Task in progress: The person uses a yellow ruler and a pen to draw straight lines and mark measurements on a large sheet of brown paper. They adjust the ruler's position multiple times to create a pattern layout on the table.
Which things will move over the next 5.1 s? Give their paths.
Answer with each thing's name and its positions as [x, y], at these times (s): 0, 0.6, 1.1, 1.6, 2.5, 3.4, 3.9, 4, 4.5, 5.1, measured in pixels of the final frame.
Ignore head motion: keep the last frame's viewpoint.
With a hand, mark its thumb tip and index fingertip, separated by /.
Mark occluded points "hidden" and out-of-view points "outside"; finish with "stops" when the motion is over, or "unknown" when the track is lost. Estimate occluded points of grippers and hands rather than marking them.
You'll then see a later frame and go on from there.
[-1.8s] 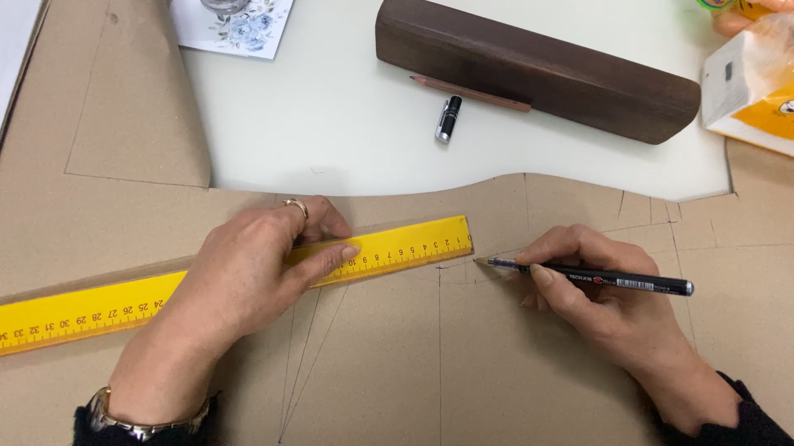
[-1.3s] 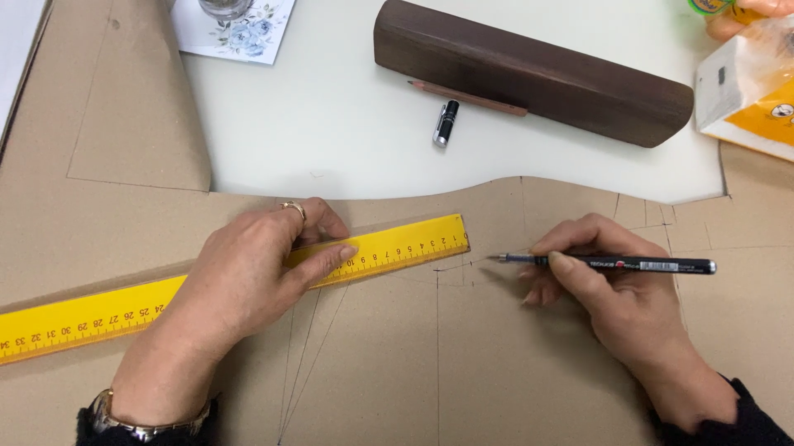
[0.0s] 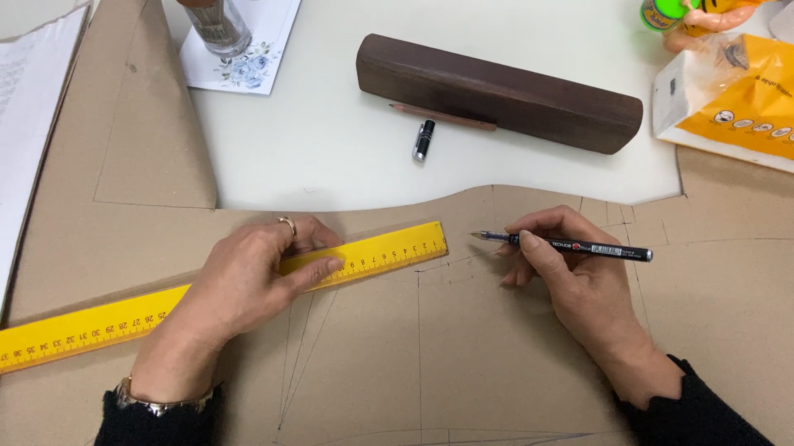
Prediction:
yellow ruler: [158, 307] [160, 306] [160, 306] [158, 309] [157, 315] [157, 315] [168, 285] [169, 284] [162, 273] [155, 276]
left hand: [333, 264]/[332, 254] [333, 264]/[336, 259] [334, 264]/[337, 255] [332, 265]/[328, 266] [332, 266]/[342, 257] [327, 267]/[347, 250] [321, 258]/[351, 245] stops

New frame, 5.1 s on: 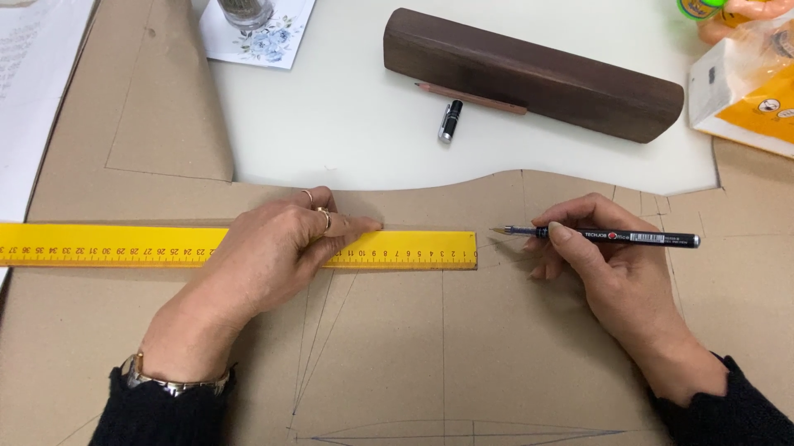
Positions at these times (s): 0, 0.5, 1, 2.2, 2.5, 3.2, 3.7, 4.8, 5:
yellow ruler: [171, 247] [174, 245] [184, 245] [182, 244] [179, 242] [176, 283] [172, 287] stops
right hand: [552, 225]/[538, 227] [552, 226]/[538, 226] [551, 225]/[537, 227] [552, 225]/[539, 227] [553, 225]/[539, 221] [552, 225]/[535, 225] [550, 226]/[534, 225] [549, 229]/[535, 226] [541, 243]/[527, 237]

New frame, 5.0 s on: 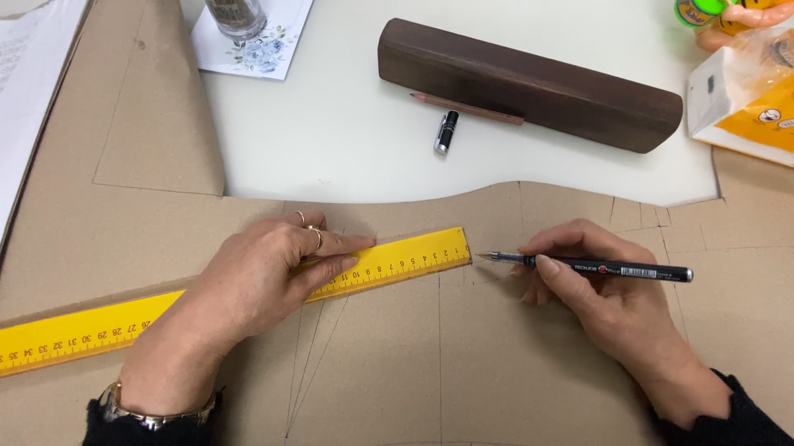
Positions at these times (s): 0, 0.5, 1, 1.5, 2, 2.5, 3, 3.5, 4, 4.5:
yellow ruler: [156, 315] [156, 314] [154, 315] [146, 316] [355, 259] [470, 426] [446, 418] outside outside outside
black pen: [587, 265] [579, 268] [572, 266] [592, 247] [612, 248] [605, 245] [596, 256] [576, 261] stops
left hand: [344, 261]/[372, 242] [340, 256]/[364, 237] [338, 254]/[364, 237] [347, 245]/[360, 228] [319, 1]/[310, 53] [472, 330]/[449, 324] [453, 293]/[434, 291] [481, 299]/[462, 296] stops
right hand: [538, 261]/[523, 254] [532, 263]/[516, 260] [527, 263]/[510, 258] [549, 236]/[531, 229] [580, 234]/[551, 231] [580, 236]/[547, 227] [562, 248]/[537, 240] [528, 260]/[515, 242] [526, 264]/[510, 257] [525, 267]/[509, 260]

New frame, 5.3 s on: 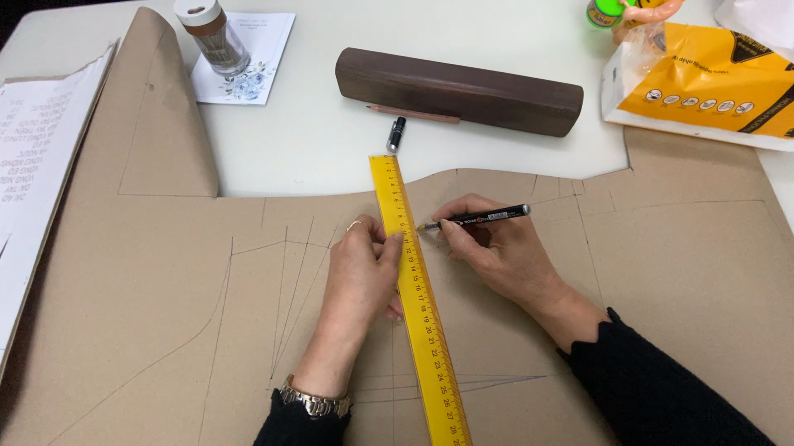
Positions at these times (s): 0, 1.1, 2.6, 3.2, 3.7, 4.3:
yellow ruler: [438, 384] [369, 364] [370, 355] [372, 362] stops
black pen: [475, 218] [489, 208] [458, 180] [459, 176] [454, 186] [450, 191]
left hand: [408, 249]/[398, 248] [317, 238]/[314, 244] [322, 239]/[325, 245] stops
right hand: [439, 223]/[432, 222] [453, 215]/[443, 208] [425, 209]/[417, 207] [427, 207]/[421, 209] [428, 218]/[422, 221] [423, 220]/[415, 224]

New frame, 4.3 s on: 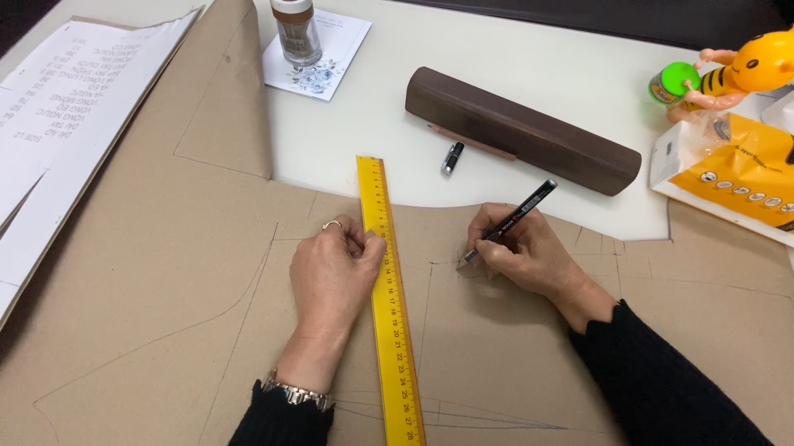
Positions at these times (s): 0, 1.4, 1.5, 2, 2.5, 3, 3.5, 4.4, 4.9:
yellow ruler: [397, 374] [397, 373] [397, 374] [398, 375] [400, 364] [390, 398] outside [571, 443] [539, 418]
black pen: [507, 223] [509, 219] [508, 220] [514, 213] [499, 222] outside outside outside outside
left hand: [372, 243]/[372, 253] [373, 244]/[370, 252] [372, 243]/[369, 252] [370, 242]/[370, 249] [369, 240]/[367, 252] [319, 254]/[337, 267] [337, 403]/[334, 368] outside outside
right hand: [475, 245]/[464, 247] [473, 242]/[464, 243] [472, 241]/[463, 243] [477, 234]/[466, 236] [467, 204]/[453, 200] outside outside outside outside

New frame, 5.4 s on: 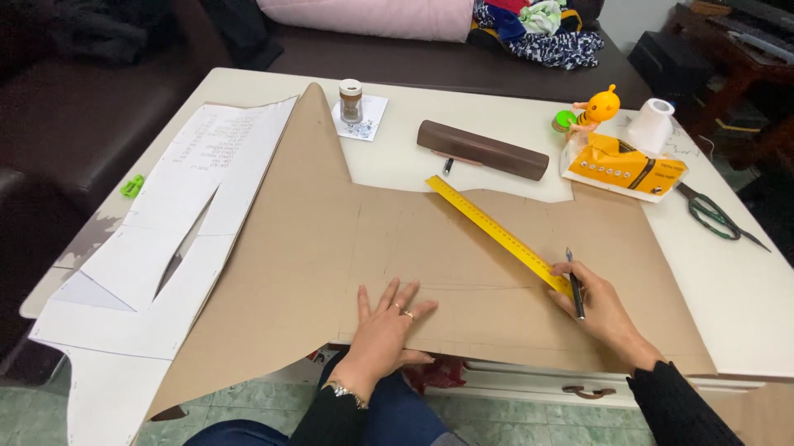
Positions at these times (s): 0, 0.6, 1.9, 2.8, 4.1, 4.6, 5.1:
yellow ruler: [524, 253] [529, 248] [582, 216] [486, 165] stops
black pen: [574, 285] [561, 268] [613, 236] [512, 176] [649, 244] [661, 260] [668, 257]
left hand: [428, 364]/[434, 305] [420, 364]/[434, 312] [426, 362]/[423, 318] [420, 362]/[428, 312] [411, 350]/[425, 322] [409, 358]/[422, 322] [405, 359]/[415, 320]
right hand: [550, 292]/[553, 277] [540, 274]/[538, 260] [589, 242]/[587, 229] [517, 190]/[495, 169] [628, 243]/[628, 231] [640, 261]/[643, 250] [637, 261]/[654, 252]

